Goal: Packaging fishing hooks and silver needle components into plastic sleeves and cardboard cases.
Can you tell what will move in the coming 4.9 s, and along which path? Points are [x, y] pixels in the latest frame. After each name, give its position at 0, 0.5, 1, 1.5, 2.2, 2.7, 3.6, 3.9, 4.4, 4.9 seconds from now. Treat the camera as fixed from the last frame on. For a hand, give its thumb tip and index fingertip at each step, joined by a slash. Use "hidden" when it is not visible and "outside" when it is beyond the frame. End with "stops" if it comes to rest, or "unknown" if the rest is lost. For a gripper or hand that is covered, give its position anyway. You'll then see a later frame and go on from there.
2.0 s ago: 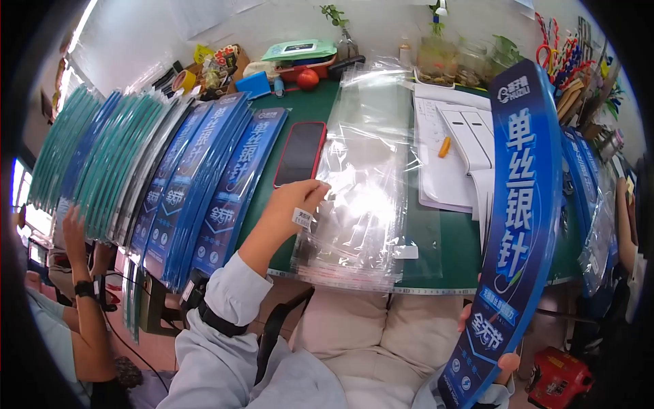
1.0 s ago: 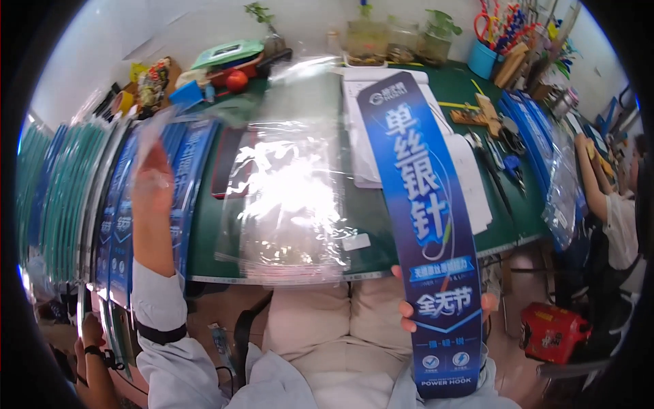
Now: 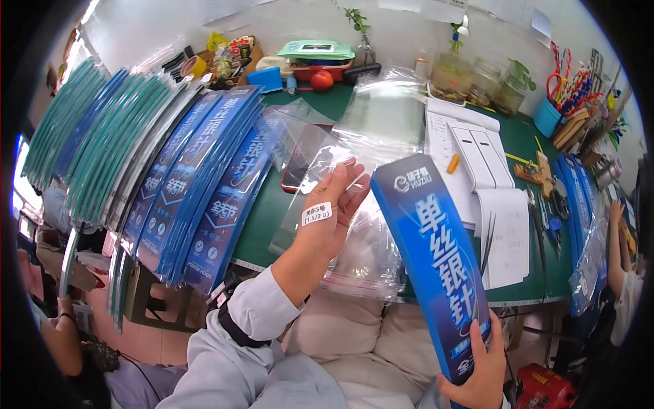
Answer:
long blue fishing hook case: [450, 291] [446, 283] [426, 284] [414, 280] [401, 269] [381, 248] [364, 187] [352, 146] [362, 176] [366, 179]
clear plastic sleeve: [310, 148] [306, 147] [304, 149] [298, 146] [299, 141] [330, 161] [328, 150] [340, 140] [362, 176] [365, 186]
small white label sticker: [317, 214] [318, 221] [307, 220] [292, 224] [281, 236] [320, 282] [248, 137] [264, 201] [297, 298] [285, 338]
left hand: [338, 165]/[351, 163] [341, 163]/[357, 159] [356, 180]/[363, 166] [343, 179]/[360, 178] [329, 180]/[346, 172] [377, 234]/[377, 215] [251, 70]/[323, 61] [296, 157]/[377, 139] [335, 260]/[382, 254] [329, 310]/[319, 272]
right hand: [446, 376]/[474, 319] [439, 361]/[461, 311] [432, 362]/[451, 315] [432, 363]/[446, 318] [426, 364]/[437, 319] [412, 350]/[424, 302] [411, 402]/[441, 330] [375, 367]/[434, 290] [359, 330]/[369, 292] [383, 305]/[382, 286]

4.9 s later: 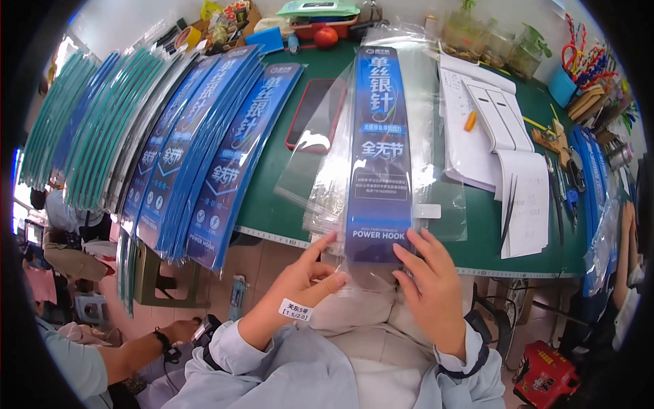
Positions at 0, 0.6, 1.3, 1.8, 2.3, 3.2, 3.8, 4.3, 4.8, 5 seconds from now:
clear plastic sleeve: [381, 141] [379, 145] [376, 145] [378, 145] [377, 142] [376, 142] [374, 141] [375, 136] [372, 138] [369, 132]
small white label sticker: [296, 311] [294, 313] [287, 316] hidden hidden [310, 289] [322, 293] hidden hidden hidden
left hand: [343, 279]/[332, 237] [335, 279]/[325, 242] [330, 284]/[324, 245] [359, 269]/[370, 260] [354, 273]/[360, 265] [339, 239]/[329, 243] [323, 240]/[329, 218] [365, 267]/[369, 228] [366, 265]/[369, 221] [357, 255]/[355, 209]
right hand: [402, 273]/[402, 252] [347, 300]/[347, 293] [539, 318]/[544, 317] [396, 277]/[396, 268] [398, 276]/[401, 268] [403, 246]/[412, 253] [416, 251]/[421, 223] [412, 281]/[408, 255] [400, 269]/[402, 237] [399, 262]/[409, 231]

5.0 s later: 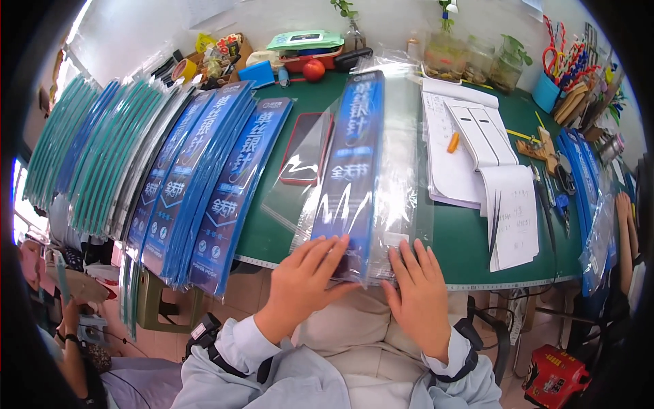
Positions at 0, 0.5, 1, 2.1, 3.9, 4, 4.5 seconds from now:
long blue fishing hook case: [353, 162] [330, 154] [337, 151] [324, 110] [324, 105] [330, 109] [325, 113]
clear plastic sleeve: [353, 164] [330, 156] [337, 153] [325, 112] [325, 108] [330, 111] [326, 115]
small white label sticker: hidden [291, 306] [324, 313] [371, 214] [378, 193] [378, 196] hidden
left hand: [348, 278]/[343, 236] [321, 256]/[291, 215] [357, 256]/[310, 203] [338, 208]/[340, 180] [349, 200]/[340, 196] [353, 206]/[342, 198] [360, 209]/[346, 194]
right hand: [388, 282]/[396, 252] [402, 282]/[408, 254] [329, 318]/[341, 307] [386, 225]/[401, 199] [391, 190]/[428, 156] [380, 193]/[428, 152] [373, 191]/[419, 140]

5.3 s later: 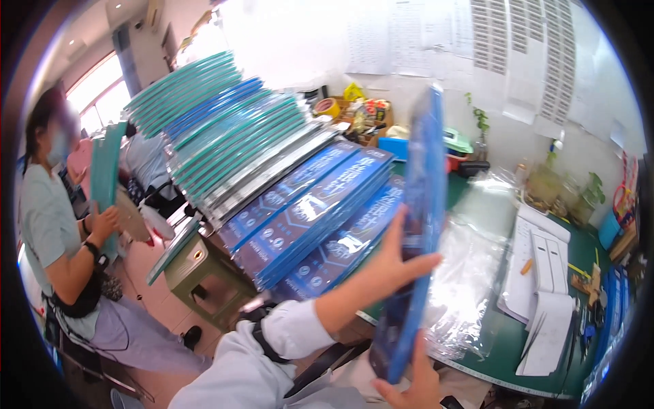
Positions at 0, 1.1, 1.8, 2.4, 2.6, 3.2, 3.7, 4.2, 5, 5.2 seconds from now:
long blue fishing hook case: [419, 235] [315, 175] [302, 180] stops
clear plastic sleeve: [419, 235] [315, 175] [302, 180] stops
crinkled clear sleeve with label: hidden hidden hidden hidden hidden [624, 268] [485, 295] [507, 280] [503, 280] [502, 284]
left hand: [437, 259]/[398, 209] [333, 239]/[343, 202] [396, 336]/[418, 303] [399, 327]/[416, 302] [402, 327]/[418, 300] [444, 303]/[452, 274] [492, 282]/[481, 257] [506, 208]/[503, 202] [476, 217]/[458, 205] [468, 258]/[453, 246]
right hand: [386, 373]/[421, 329] [520, 379]/[529, 366] unknown

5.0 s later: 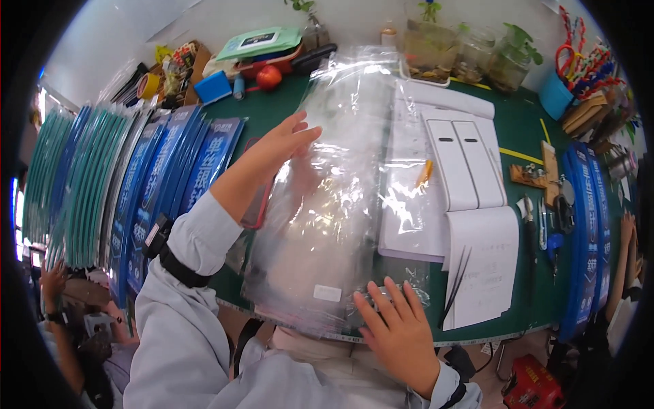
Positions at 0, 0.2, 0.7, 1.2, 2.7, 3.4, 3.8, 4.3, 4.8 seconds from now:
crinkled clear sleeve with label: [401, 189] [398, 199] [409, 219] stops
long blue fishing hook case: [585, 235] [585, 235] [585, 235] [585, 235] [585, 235] [589, 244] [593, 258] [273, 214] [387, 278]
left hand: [316, 130]/[301, 117] [309, 201]/[303, 178] [284, 318]/[292, 292] [298, 347]/[307, 331] [259, 338]/[270, 328] [235, 337]/[246, 322] [318, 372]/[346, 338] [271, 313]/[259, 257] [359, 384]/[342, 305]
right hand: [367, 331]/[361, 297] [400, 317]/[390, 286] [422, 373]/[429, 359] [427, 408]/[427, 404] [419, 400]/[421, 397] [565, 299]/[592, 285] [544, 337]/[586, 321] [341, 395]/[399, 344] [368, 337]/[389, 271]

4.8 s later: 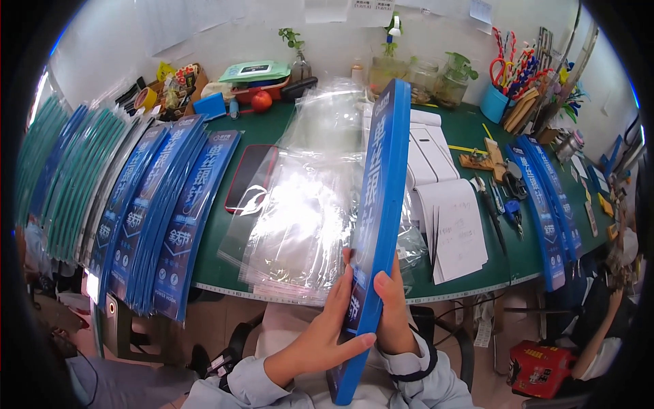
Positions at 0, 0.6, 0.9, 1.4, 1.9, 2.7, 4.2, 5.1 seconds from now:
long blue fishing hook case: [378, 235] [369, 232] [368, 228] [366, 209] [359, 210] [387, 197] [424, 242] [420, 256]
clear plastic sleeve: hidden hidden hidden hidden hidden [289, 221] [194, 109] [254, 168]
left hand: [376, 339]/[342, 266] [287, 291]/[311, 267] [288, 287]/[309, 256] [286, 245]/[302, 218] [279, 236]/[298, 213] [398, 322]/[368, 251] [175, 129]/[179, 126] [288, 174]/[303, 170]
right hand: [376, 273]/[378, 231] [440, 269]/[404, 248] [438, 262]/[406, 245] [434, 223]/[396, 215] [427, 233]/[392, 224] [404, 289]/[385, 249] [465, 312]/[411, 282] [419, 352]/[440, 292]

